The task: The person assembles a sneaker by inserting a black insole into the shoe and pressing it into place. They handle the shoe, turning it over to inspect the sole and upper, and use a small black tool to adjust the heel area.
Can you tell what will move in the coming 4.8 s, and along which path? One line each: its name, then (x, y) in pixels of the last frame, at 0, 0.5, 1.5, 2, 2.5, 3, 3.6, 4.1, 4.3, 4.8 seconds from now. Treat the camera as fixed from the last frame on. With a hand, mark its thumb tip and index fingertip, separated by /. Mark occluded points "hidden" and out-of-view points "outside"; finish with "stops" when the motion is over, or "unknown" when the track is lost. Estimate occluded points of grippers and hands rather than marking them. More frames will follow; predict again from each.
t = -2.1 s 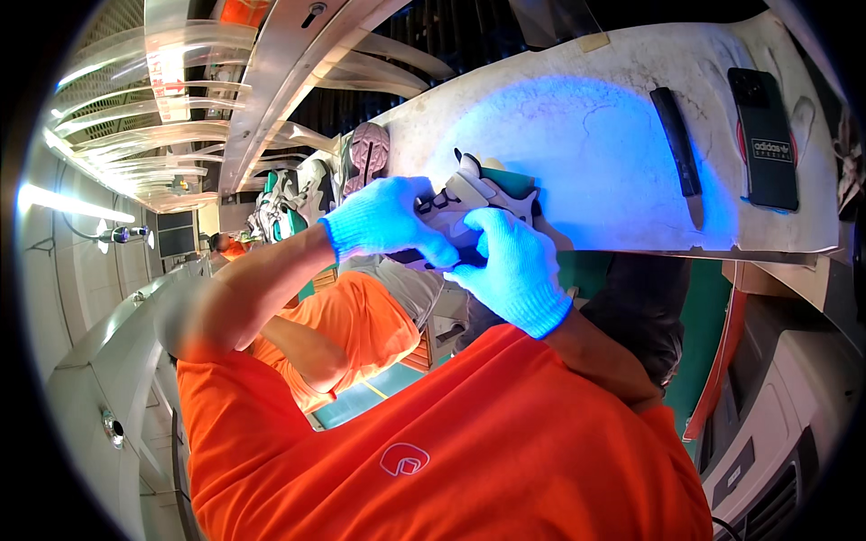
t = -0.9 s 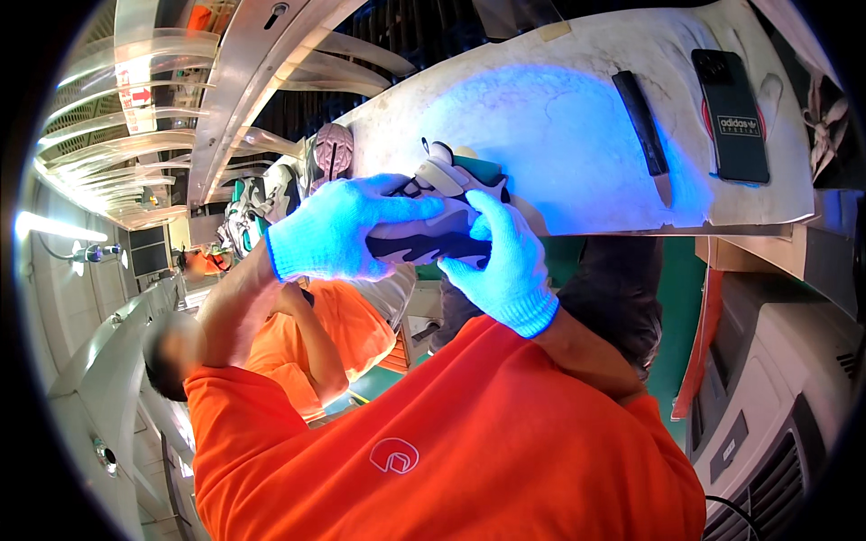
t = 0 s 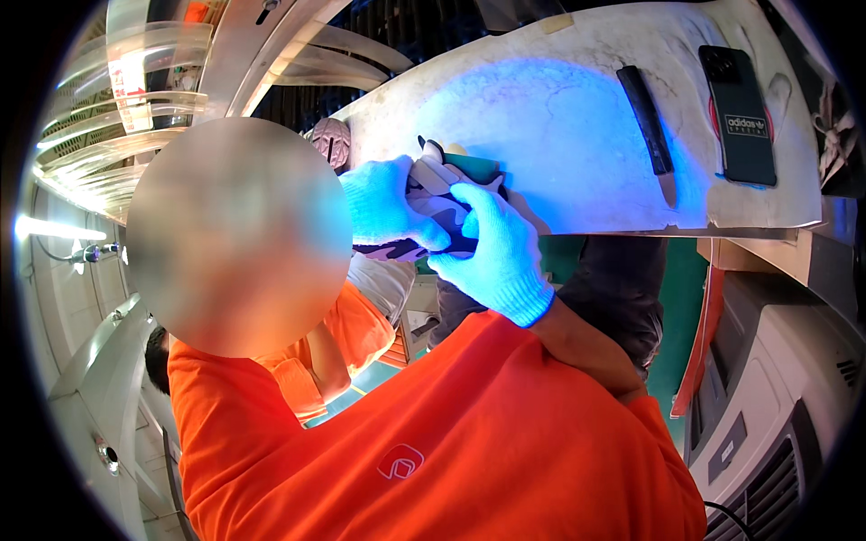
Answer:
grey and black sneaker on a teal last: (436, 210) (426, 224) (477, 265) (416, 284) (440, 261) (460, 254) (475, 272) (494, 260) (486, 260) (457, 250)
left hand: (442, 247)/(412, 186) (341, 248)/(399, 186) (508, 310)/(495, 275) (432, 351)/(406, 312) (424, 357)/(403, 335) (477, 375)/(442, 345) (499, 373)/(465, 335) (507, 356)/(496, 328) (518, 378)/(494, 330) (482, 357)/(454, 309)
right hand: (437, 256)/(455, 185) (464, 272)/(494, 193) (424, 338)/(457, 217) (406, 343)/(392, 291) (447, 346)/(430, 294) (446, 370)/(421, 311) (465, 364)/(476, 332) (508, 362)/(521, 327) (526, 375)/(545, 331) (472, 362)/(467, 307)

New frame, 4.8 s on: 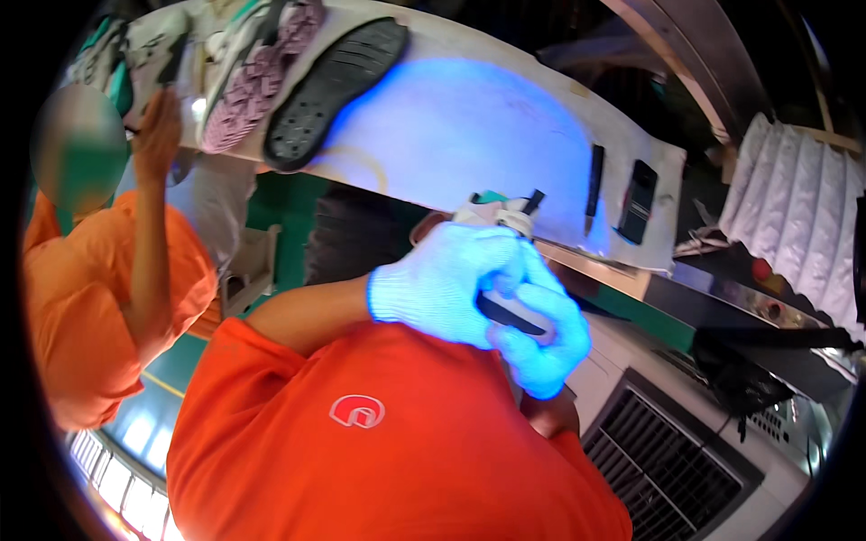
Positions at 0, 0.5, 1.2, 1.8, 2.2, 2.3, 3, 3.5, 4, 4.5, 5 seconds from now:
grey and black sneaker on a teal last: (501, 230) (486, 262) (528, 257) (497, 209) (471, 195) (473, 191) (485, 182) (482, 185) (483, 181) stops
left hand: (502, 330)/(497, 285) (471, 326)/(447, 271) (529, 319)/(531, 261) (488, 256)/(506, 214) (434, 252)/(424, 205) (445, 244)/(448, 203) (468, 239)/(477, 215) (470, 235)/(474, 201) (473, 239)/(469, 195) (472, 234)/(477, 206) (472, 243)/(462, 200)
right hand: (488, 336)/(518, 285) (490, 323)/(522, 274) (544, 318)/(557, 266) (493, 258)/(509, 208) (494, 246)/(513, 198) (494, 246)/(513, 198) (494, 247)/(511, 203) (492, 241)/(508, 215) (489, 235)/(517, 212) (490, 242)/(502, 201) (486, 235)/(509, 214)

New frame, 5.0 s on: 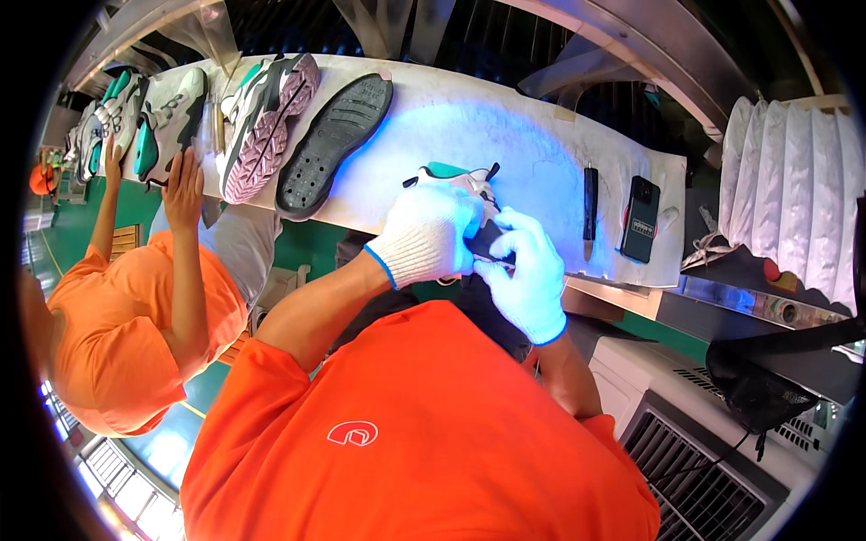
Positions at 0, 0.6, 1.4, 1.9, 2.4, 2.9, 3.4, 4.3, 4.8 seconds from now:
grey and black sneaker on a teal last: (474, 210) (480, 207) (453, 198) (481, 197) (496, 209) (474, 168) (453, 278) (436, 301) (431, 296)
left hand: (470, 272)/(457, 232) (459, 251)/(467, 217) (411, 220)/(440, 144) (458, 232)/(465, 148) (462, 237)/(459, 156) (443, 186)/(440, 77) (453, 310)/(423, 231) (414, 342)/(420, 318) (419, 340)/(409, 316)
right hand: (480, 264)/(497, 242) (481, 240)/(493, 198) (516, 142)/(478, 156) (561, 218)/(530, 131) (570, 245)/(548, 134) (539, 172)/(539, 158) (442, 342)/(471, 311) (432, 352)/(448, 321) (427, 341)/(443, 317)

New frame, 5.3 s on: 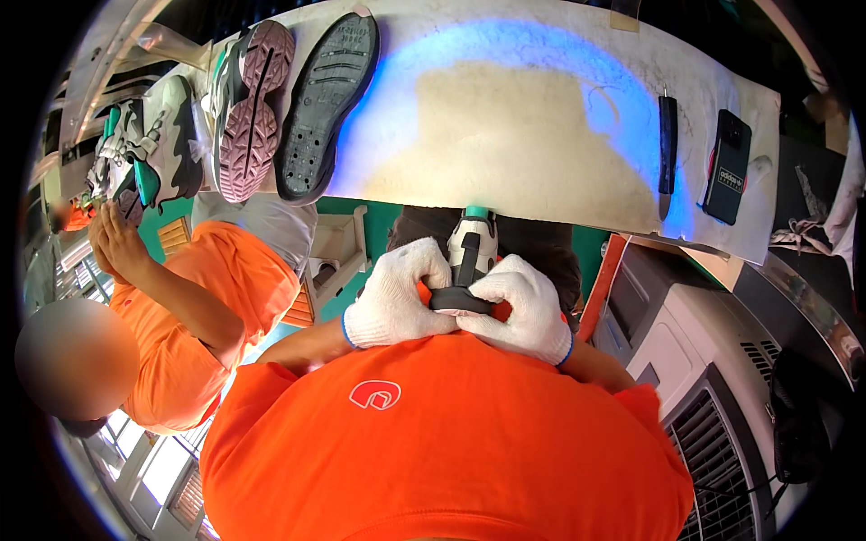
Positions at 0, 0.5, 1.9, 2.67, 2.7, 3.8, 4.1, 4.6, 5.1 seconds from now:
grey and black sneaker on a teal last: (467, 264) (469, 261) (474, 284) (505, 286) (504, 286) (371, 235) (372, 221) (362, 208) (346, 223)
black-handled knife: (667, 154) (667, 154) (667, 154) (667, 154) (667, 154) (647, 119) (583, 142) (453, 133) (414, 162)
left hand: (457, 312)/(433, 289) (461, 305)/(457, 222) (491, 331)/(460, 262) (508, 338)/(496, 304) (511, 338)/(498, 306) (377, 291)/(281, 189) (379, 284)/(316, 173) (375, 266)/(316, 171) (385, 269)/(327, 189)
right hand: (462, 314)/(476, 297) (472, 312)/(509, 266) (475, 358)/(527, 223) (468, 345)/(552, 211) (465, 344)/(555, 213) (630, 110)/(676, 92) (576, 105)/(574, 110) (485, 44)/(462, 84) (491, 58)/(432, 114)

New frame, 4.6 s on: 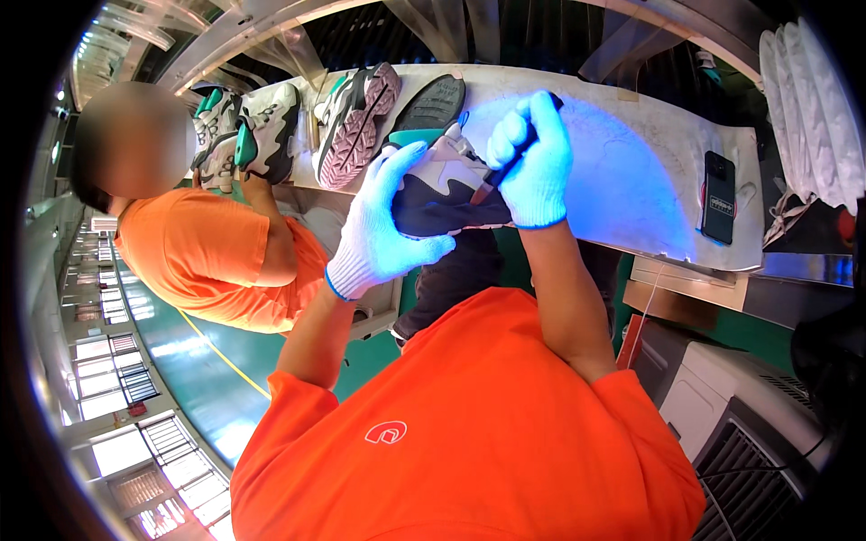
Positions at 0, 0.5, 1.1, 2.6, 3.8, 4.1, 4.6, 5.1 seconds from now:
grey and black sneaker on a teal last: (447, 187) (434, 193) (434, 210) (433, 196) (533, 170) (564, 163) (524, 174) (542, 178)
black-handled knife: (514, 151) (487, 164) (473, 176) (489, 167) (645, 211) (630, 192) (604, 172) (622, 153)
left hand: (441, 240)/(424, 150) (450, 242)/(430, 161) (456, 253)/(438, 180) (444, 243)/(413, 179) (567, 203)/(583, 155) (559, 212)/(567, 134) (471, 222)/(473, 146) (523, 225)/(544, 126)
right hand: (538, 93)/(524, 115) (541, 100)/(507, 124) (503, 93)/(487, 123) (513, 96)/(500, 123) (652, 169)/(647, 176) (623, 147)/(610, 157) (569, 138)/(570, 146) (634, 95)/(613, 100)

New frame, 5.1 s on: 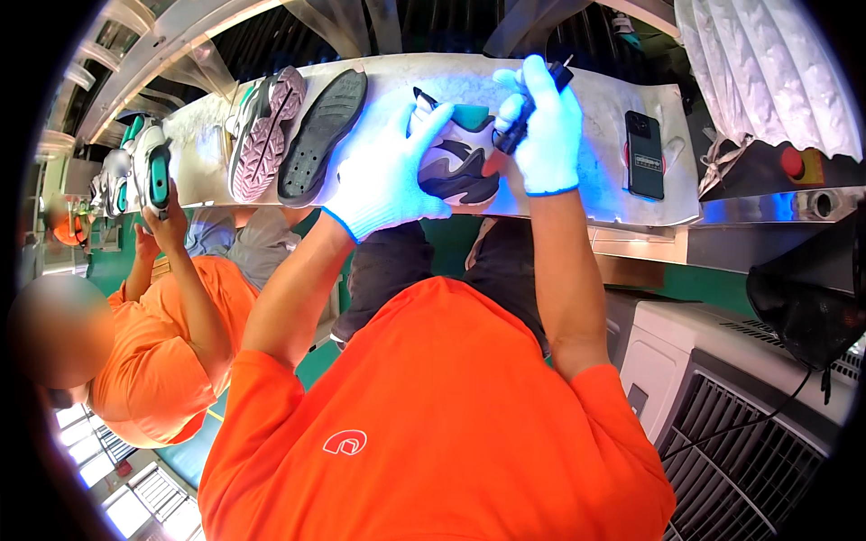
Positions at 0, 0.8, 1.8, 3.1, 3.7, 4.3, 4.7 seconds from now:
grey and black sneaker on a teal last: (449, 160) (445, 166) (448, 163) (444, 168) (426, 185) (425, 190) (431, 186)
black-handled knife: (525, 119) (554, 158) stops
left hand: (437, 211)/(446, 107) (436, 214)/(447, 118) (448, 217)/(449, 131) (440, 212)/(427, 146) (423, 231)/(404, 163) (413, 235)/(400, 167) (418, 230)/(411, 164)
right hand: (537, 61)/(516, 71) (513, 148)/(590, 108) (457, 196)/(476, 148) (466, 216)/(467, 156) (440, 235)/(443, 180) (453, 239)/(444, 184) (456, 242)/(450, 184)

